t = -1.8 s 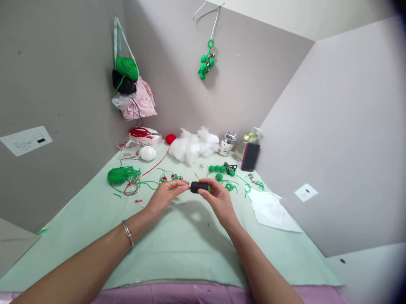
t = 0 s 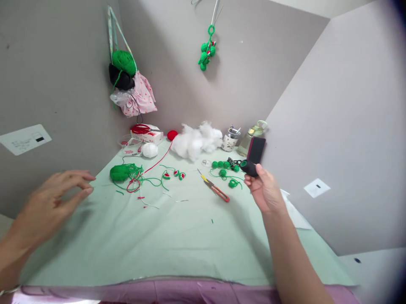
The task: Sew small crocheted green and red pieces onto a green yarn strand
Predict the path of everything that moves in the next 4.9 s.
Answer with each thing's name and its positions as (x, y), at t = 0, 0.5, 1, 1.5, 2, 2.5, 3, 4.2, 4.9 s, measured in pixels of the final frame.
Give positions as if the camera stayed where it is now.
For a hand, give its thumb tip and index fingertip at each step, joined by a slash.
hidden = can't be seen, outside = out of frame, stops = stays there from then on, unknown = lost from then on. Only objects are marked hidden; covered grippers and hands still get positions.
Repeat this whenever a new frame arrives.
black thread spool: (249, 168) (240, 181) (222, 194) (253, 172) (219, 184) (212, 186) (202, 178) (192, 199) (196, 207)
length of black thread: hidden (147, 214) (123, 219) (134, 218) (206, 238) (206, 238) (206, 238) (213, 208) (121, 220)
right hand: (256, 166)/(251, 168) (245, 178)/(239, 174) (225, 194)/(220, 184) (258, 168)/(252, 167) (226, 181)/(222, 176) (216, 187)/(217, 178) (208, 202)/(200, 196) (240, 179)/(242, 190) (198, 220)/(193, 199)

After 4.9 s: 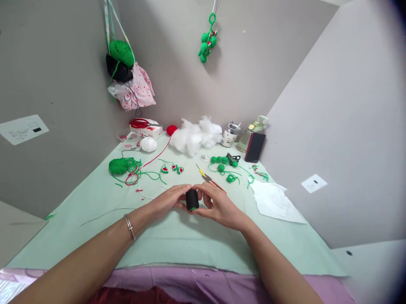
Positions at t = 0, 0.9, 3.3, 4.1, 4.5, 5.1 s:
black thread spool: (192, 199) (191, 196) (201, 179) (201, 179) (171, 168) (166, 167)
length of black thread: (119, 209) (119, 209) (157, 204) (122, 208) (180, 201) (198, 219)
left hand: (193, 186)/(200, 195) (191, 182)/(192, 193) unknown
right hand: (194, 211)/(190, 192) (191, 208)/(192, 187) (199, 184)/(205, 174) (198, 186)/(206, 174) (222, 181)/(220, 190) (260, 188)/(257, 196)

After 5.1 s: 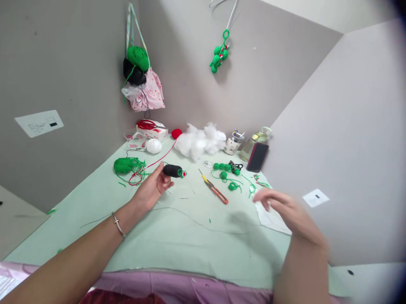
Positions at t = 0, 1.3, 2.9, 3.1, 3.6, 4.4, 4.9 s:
black thread spool: (173, 171) (181, 176) (176, 173) (180, 178) (184, 178) (178, 174) (176, 172)
length of black thread: (203, 225) (185, 213) (223, 206) (236, 216) (199, 214) (236, 226) (232, 226)
left hand: (164, 162)/(164, 176) (173, 169)/(176, 180) (170, 168)/(169, 177) (174, 171)/(174, 178) (177, 173)/(178, 181) (172, 168)/(172, 175) (171, 168)/(172, 173)
right hand: (265, 199)/(261, 207) (221, 186)/(215, 192) (303, 214)/(291, 217) (285, 200)/(285, 201) (201, 194)/(195, 194) (262, 194)/(261, 195) (214, 183)/(210, 186)

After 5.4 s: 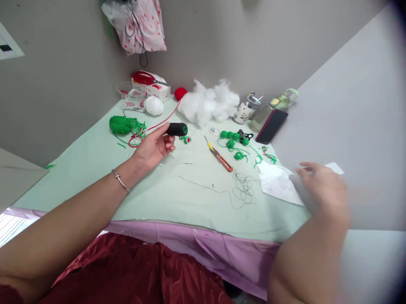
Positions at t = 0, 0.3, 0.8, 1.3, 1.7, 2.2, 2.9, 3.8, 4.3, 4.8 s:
black thread spool: (177, 129) (193, 141) (177, 132) (179, 132) (189, 135) (174, 129) (186, 136) (180, 129) (182, 130) (190, 136)
left hand: (171, 124)/(172, 131) (183, 134)/(183, 144) (175, 127)/(173, 136) (174, 127)/(168, 138) (181, 130)/(180, 143) (171, 125)/(170, 136) (180, 129)/(180, 144) (175, 127)/(173, 137) (175, 128)/(174, 139) (182, 134)/(180, 147)
right hand: (297, 166)/(299, 167) (241, 148)/(237, 136) (301, 148)/(292, 151) (278, 144)/(272, 138) (228, 154)/(221, 160) (325, 161)/(318, 163) (233, 152)/(225, 157) (226, 152)/(226, 148) (221, 154)/(221, 154) (217, 153)/(212, 155)

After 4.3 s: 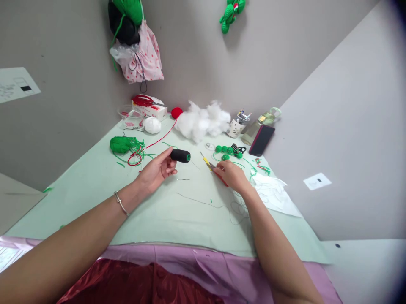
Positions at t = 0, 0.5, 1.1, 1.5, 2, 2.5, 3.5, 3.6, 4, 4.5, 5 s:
black thread spool: (180, 156) (188, 161) (186, 158) (187, 157) (195, 160) (200, 164) (242, 154) (253, 156) (272, 164) stops
red-handled thread snips: (217, 173) (217, 173) (219, 174) (220, 173) (234, 166) (204, 173) (230, 169) stops
length of black thread: (238, 208) (237, 210) (238, 205) (239, 204) (242, 202) (239, 211) (244, 199) (244, 199) (247, 195) stops
left hand: (174, 148)/(172, 158) (180, 154)/(178, 165) (175, 149)/(174, 162) (175, 149)/(175, 161) (179, 153)/(180, 165) (185, 159)/(184, 172) (189, 168)/(189, 170) (190, 172)/(188, 175) (184, 186)/(183, 190) (189, 167)/(187, 167) (191, 171)/(191, 162)
right hand: (217, 168)/(218, 169) (213, 170)/(208, 171) (221, 172)/(220, 167) (222, 172)/(220, 172) (233, 156)/(225, 159) (201, 176)/(202, 181) (238, 158)/(239, 153) (248, 158)/(249, 153) (201, 181)/(199, 184) (192, 190)/(190, 192) (198, 176)/(198, 179)

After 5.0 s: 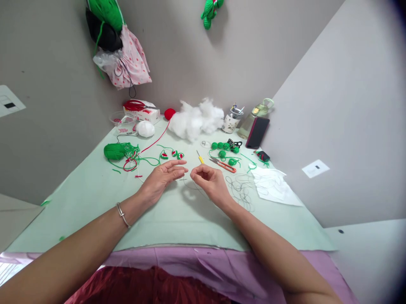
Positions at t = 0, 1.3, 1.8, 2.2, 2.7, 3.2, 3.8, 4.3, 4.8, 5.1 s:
length of black thread: (240, 190) (240, 190) (240, 189) (240, 190) (240, 190) (241, 189) (175, 167) (173, 160) (190, 181) (187, 168)
sewing needle: (188, 176) (185, 174) (183, 179) (184, 178) (184, 178) (186, 177) (191, 180) (207, 173) (198, 180) (202, 178)
left hand: (185, 171)/(186, 162) (185, 169)/(186, 163) (184, 168)/(187, 165) (187, 173)/(188, 172) (186, 171)/(187, 168) (188, 174)/(188, 174) (146, 141)/(148, 137) (114, 126)/(109, 127) (195, 175)/(198, 170) (173, 157)/(174, 170)
right hand: (192, 175)/(192, 178) (189, 174)/(183, 182) (192, 172)/(189, 180) (188, 175)/(187, 183) (191, 174)/(188, 181) (189, 175)/(187, 184) (200, 176)/(190, 188) (210, 174)/(208, 183) (202, 179)/(200, 188) (211, 172)/(204, 186)

